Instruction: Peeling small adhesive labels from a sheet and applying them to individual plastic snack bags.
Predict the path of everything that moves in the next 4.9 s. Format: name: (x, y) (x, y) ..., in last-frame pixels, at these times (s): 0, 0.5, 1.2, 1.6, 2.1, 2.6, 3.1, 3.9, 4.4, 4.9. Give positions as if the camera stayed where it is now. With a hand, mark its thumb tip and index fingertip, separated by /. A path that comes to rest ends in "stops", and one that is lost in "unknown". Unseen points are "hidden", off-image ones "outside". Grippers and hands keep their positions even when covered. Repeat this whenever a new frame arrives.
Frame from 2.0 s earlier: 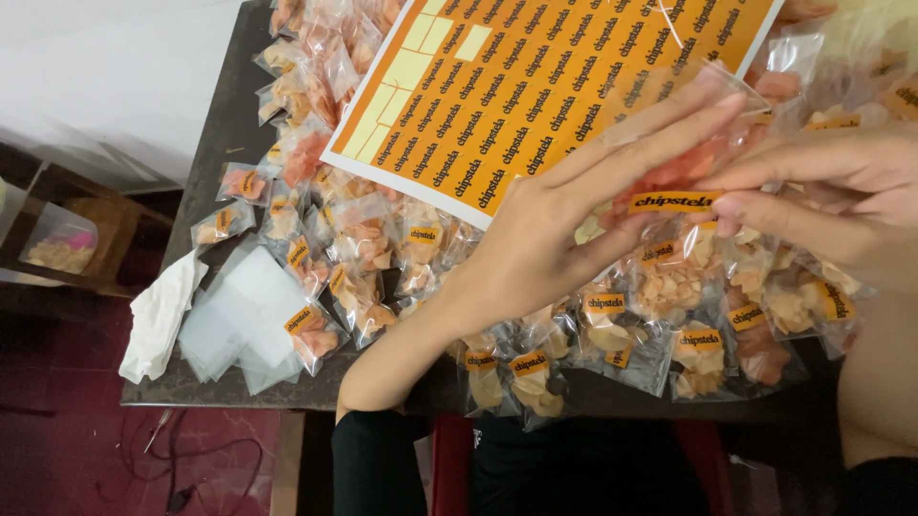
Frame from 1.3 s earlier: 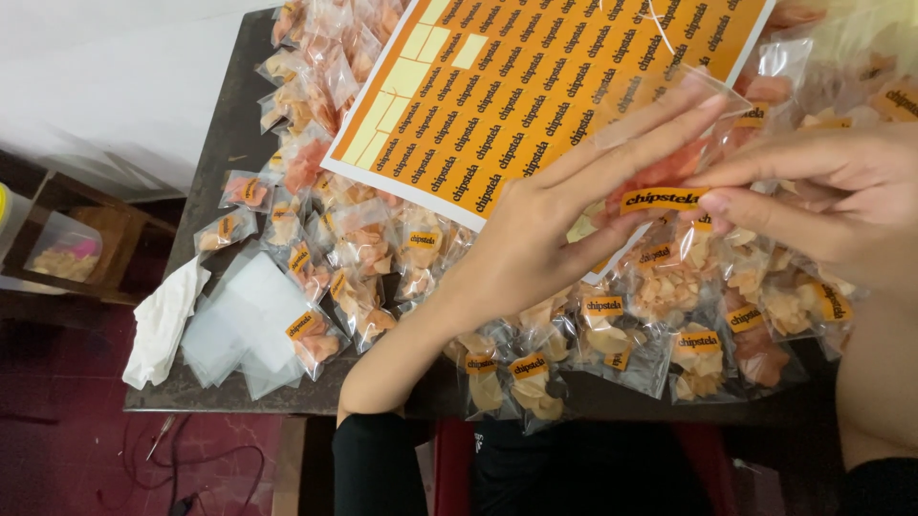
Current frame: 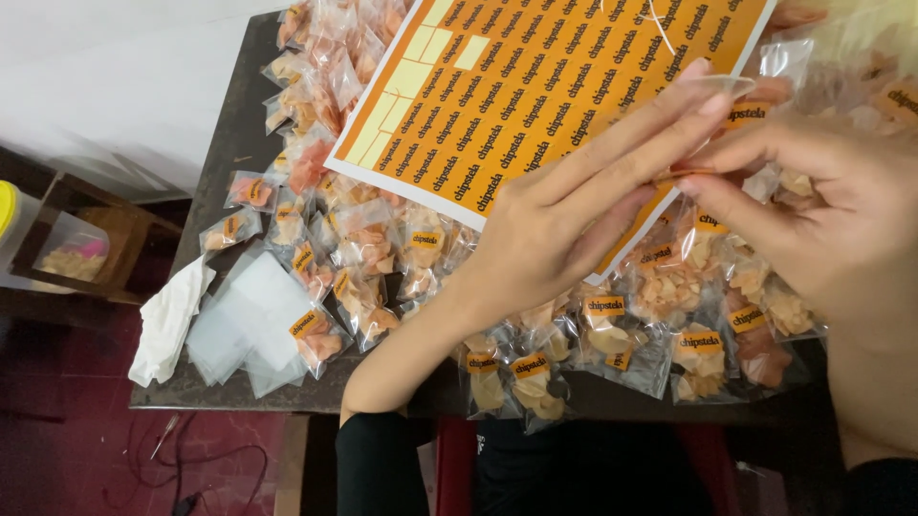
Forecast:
clear bag of red-orange chips: (674, 155) (693, 158) (677, 168) (674, 169) (671, 180) (676, 185) (681, 196) (674, 209) (673, 210) (666, 202)
orange chipstela label: (677, 176) (673, 181) (668, 189) (665, 191) (670, 212) (677, 218) (682, 229) (672, 243) (673, 242) (664, 234)
left hand: (655, 178)/(695, 131) (671, 188)/(698, 149) (650, 198)/(690, 130) (640, 194)/(684, 122) (647, 214)/(690, 112) (651, 225)/(691, 118) (654, 235)/(695, 141) (659, 260)/(703, 156) (649, 257)/(703, 158) (642, 237)/(697, 157)
right hand: (682, 177)/(690, 174) (684, 174)/(739, 141) (687, 192)/(762, 121) (696, 187)/(761, 117) (705, 219)/(702, 192) (713, 225)/(711, 201) (693, 245)/(678, 161) (695, 262)/(656, 190) (710, 265)/(653, 194) (693, 248)/(692, 163)

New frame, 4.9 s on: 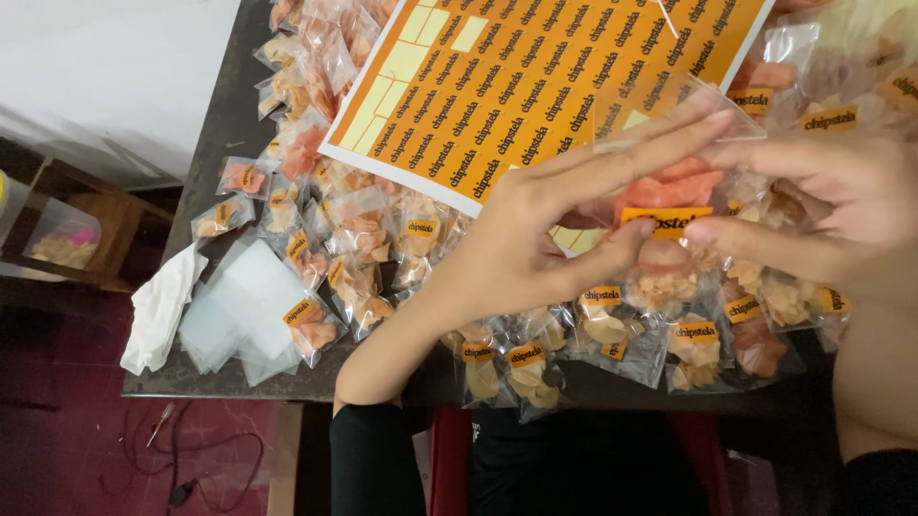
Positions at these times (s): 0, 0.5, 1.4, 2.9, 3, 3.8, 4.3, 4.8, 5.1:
clear bag of red-orange chips: (670, 189) (669, 186) (671, 191) (671, 196) (670, 192) (680, 211) (678, 204) (679, 189) (677, 189)
orange chipstela label: (667, 222) (665, 217) (640, 216) (666, 221) (666, 219) (671, 244) (672, 234) (672, 215) (670, 217)
left hand: (645, 225)/(706, 140) (646, 224)/(702, 128) (676, 208)/(713, 144) (651, 217)/(722, 147) (667, 237)/(726, 141) (671, 266)/(726, 154) (654, 253)/(717, 157) (669, 237)/(719, 141) (674, 239)/(718, 140)
right hand: (696, 237)/(698, 149) (692, 224)/(677, 162) (685, 235)/(671, 174) (674, 239)/(645, 190) (683, 240)/(658, 207) (703, 281)/(658, 192) (687, 261)/(659, 185) (690, 237)/(654, 170) (687, 237)/(644, 152)

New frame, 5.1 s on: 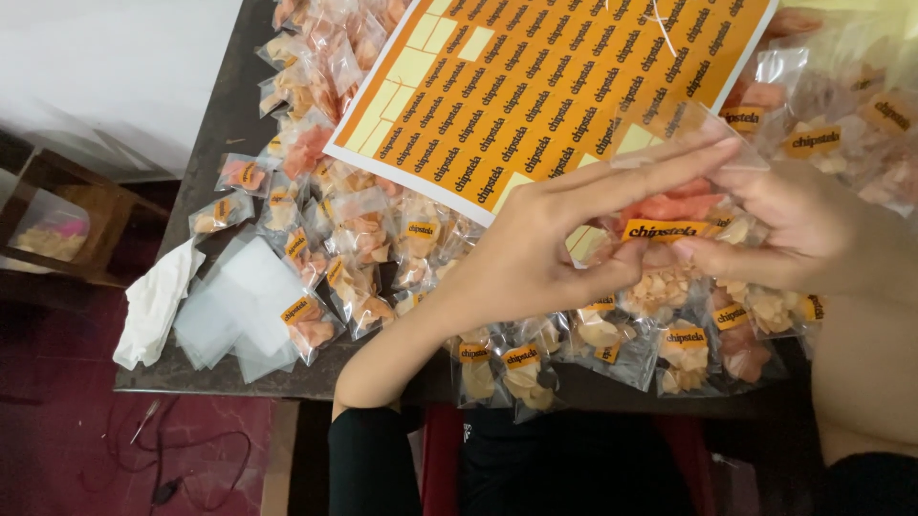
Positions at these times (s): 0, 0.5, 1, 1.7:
left hand: (667, 251)/(712, 160) (661, 254)/(703, 167) (649, 246)/(711, 169) (650, 233)/(692, 175)
right hand: (680, 249)/(641, 167) (685, 255)/(657, 170) (667, 256)/(635, 195) (655, 268)/(619, 227)

